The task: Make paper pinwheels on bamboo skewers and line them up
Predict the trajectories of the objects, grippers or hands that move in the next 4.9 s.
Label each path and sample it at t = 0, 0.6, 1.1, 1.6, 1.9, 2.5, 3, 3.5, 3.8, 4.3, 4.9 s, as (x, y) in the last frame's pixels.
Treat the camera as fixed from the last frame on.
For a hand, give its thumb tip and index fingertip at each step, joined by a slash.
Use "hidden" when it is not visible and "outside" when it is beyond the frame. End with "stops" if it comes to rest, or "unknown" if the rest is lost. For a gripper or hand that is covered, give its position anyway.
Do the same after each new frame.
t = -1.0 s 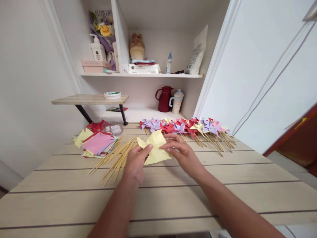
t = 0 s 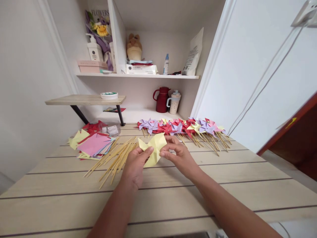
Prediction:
yellow paper pinwheel: (154, 149) (156, 150) (156, 150) (155, 150) (156, 152) (161, 152) (166, 145) (160, 149) (160, 150) (148, 147) (148, 148)
left hand: (156, 147)/(155, 146) (160, 149)/(158, 147) (161, 151)/(158, 150) (154, 149)/(154, 151) (154, 150)/(159, 150) (158, 151)/(161, 152) (159, 147)/(144, 131) (163, 149)/(160, 146) (163, 149)/(159, 147) (149, 145)/(146, 145) (149, 144)/(148, 145)
right hand: (160, 152)/(160, 156) (160, 151)/(164, 155) (160, 151)/(163, 156) (162, 149)/(164, 140) (159, 153)/(158, 143) (163, 151)/(161, 153) (166, 147)/(165, 146) (161, 153)/(162, 153) (160, 153)/(160, 153) (160, 151)/(160, 137) (161, 151)/(158, 148)

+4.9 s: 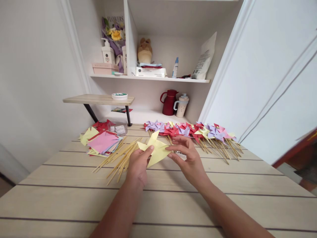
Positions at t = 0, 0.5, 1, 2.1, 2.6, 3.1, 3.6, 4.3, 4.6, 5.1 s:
yellow paper pinwheel: (156, 149) (158, 149) (159, 151) (160, 151) (161, 151) (163, 152) (160, 150) (160, 145) (162, 148) (164, 151)
left hand: (157, 145)/(155, 146) (162, 148)/(160, 148) (163, 149)/(161, 148) (165, 149)/(163, 148) (167, 149)/(165, 149) (169, 151)/(165, 148) (164, 149)/(161, 148) (164, 146)/(161, 143) (165, 147)/(161, 144) (168, 150)/(164, 148)
right hand: (169, 153)/(166, 149) (168, 153)/(165, 154) (167, 154)/(167, 157) (168, 154)/(170, 158) (169, 152)/(170, 156) (170, 151)/(171, 155) (168, 150)/(169, 147) (170, 148)/(167, 138) (167, 151)/(165, 148) (169, 151)/(170, 153)

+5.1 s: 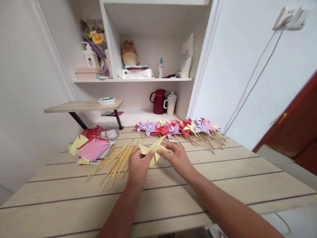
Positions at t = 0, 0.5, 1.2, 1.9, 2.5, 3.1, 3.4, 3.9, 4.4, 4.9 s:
yellow paper pinwheel: (154, 151) (157, 148) (156, 154) (152, 146) (145, 145) (151, 140) (151, 142) (145, 142) (129, 140) (131, 143)
left hand: (157, 150)/(154, 149) (155, 153)/(139, 133) (153, 153)/(155, 152) (151, 148)/(150, 144) (145, 147)/(145, 147) (153, 142)/(151, 143) (154, 142)/(153, 142) (146, 144)/(146, 143) (132, 142)/(131, 140) (133, 144)/(132, 142)
right hand: (158, 150)/(160, 153) (161, 148)/(162, 150) (159, 150)/(160, 152) (166, 143)/(166, 138) (176, 133)/(175, 131) (152, 144)/(152, 145) (153, 141)/(156, 147) (154, 142)/(152, 143) (157, 150)/(153, 149) (151, 156)/(148, 156)

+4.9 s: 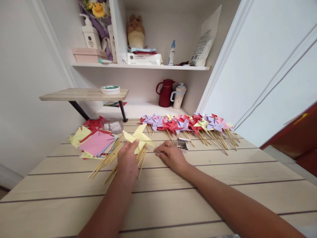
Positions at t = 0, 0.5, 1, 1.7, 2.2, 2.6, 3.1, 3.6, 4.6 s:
yellow paper pinwheel: (138, 139) (139, 139) (139, 140) (139, 141) (139, 140) (140, 141) (140, 141) (141, 141) (144, 143)
small metal thumbtack: (156, 155) (155, 159) (154, 163) stops
left hand: (140, 140)/(139, 138) (142, 141)/(140, 139) (142, 142)/(140, 140) (142, 142)/(140, 139) (142, 141)/(140, 139) (141, 143)/(140, 140) (142, 143)/(141, 141) (144, 142)/(142, 142) (146, 144)/(144, 142)
right hand: (159, 153)/(155, 152) (163, 169)/(162, 172) (164, 164)/(162, 165) (158, 159)/(151, 160) (157, 162)/(151, 163) (157, 162)/(152, 163) (155, 164)/(152, 162) stops

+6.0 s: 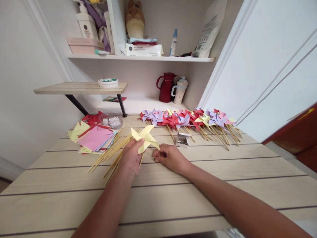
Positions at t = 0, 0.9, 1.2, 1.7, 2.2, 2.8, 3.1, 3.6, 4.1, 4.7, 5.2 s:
yellow paper pinwheel: (144, 138) (147, 135) (148, 136) (157, 138) (161, 140) stops
small metal thumbtack: (155, 159) hidden hidden hidden (166, 145) (165, 145) (164, 146) (164, 145) (164, 144) stops
left hand: (146, 139)/(145, 138) (149, 136)/(146, 134) (150, 137)/(147, 135) (158, 140)/(155, 137) (162, 143)/(160, 138) (163, 143)/(161, 143) (163, 143)/(160, 144) (165, 142)/(162, 139) (163, 141)/(161, 138) stops
right hand: (156, 160)/(154, 159) (168, 142)/(169, 143) (166, 144)/(167, 146) (164, 146)/(166, 147) (166, 144)/(167, 146) (166, 144)/(167, 147) (165, 146)/(166, 148) (165, 144)/(166, 147) stops

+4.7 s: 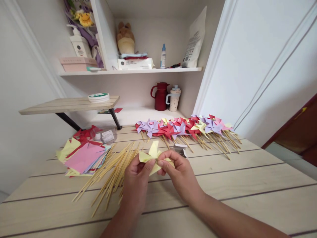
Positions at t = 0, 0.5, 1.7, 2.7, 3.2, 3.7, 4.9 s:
left hand: (155, 159)/(153, 154) (155, 159)/(153, 155) (155, 159)/(153, 156) (155, 160)/(154, 160) (156, 159)/(153, 153) (156, 160)/(154, 156) (152, 163)/(153, 162)
right hand: (157, 160)/(160, 163) (159, 160)/(159, 163) (159, 158)/(161, 162) (158, 160)/(154, 150) (159, 160)/(155, 155) (159, 161)/(159, 160) (159, 163)/(161, 164)

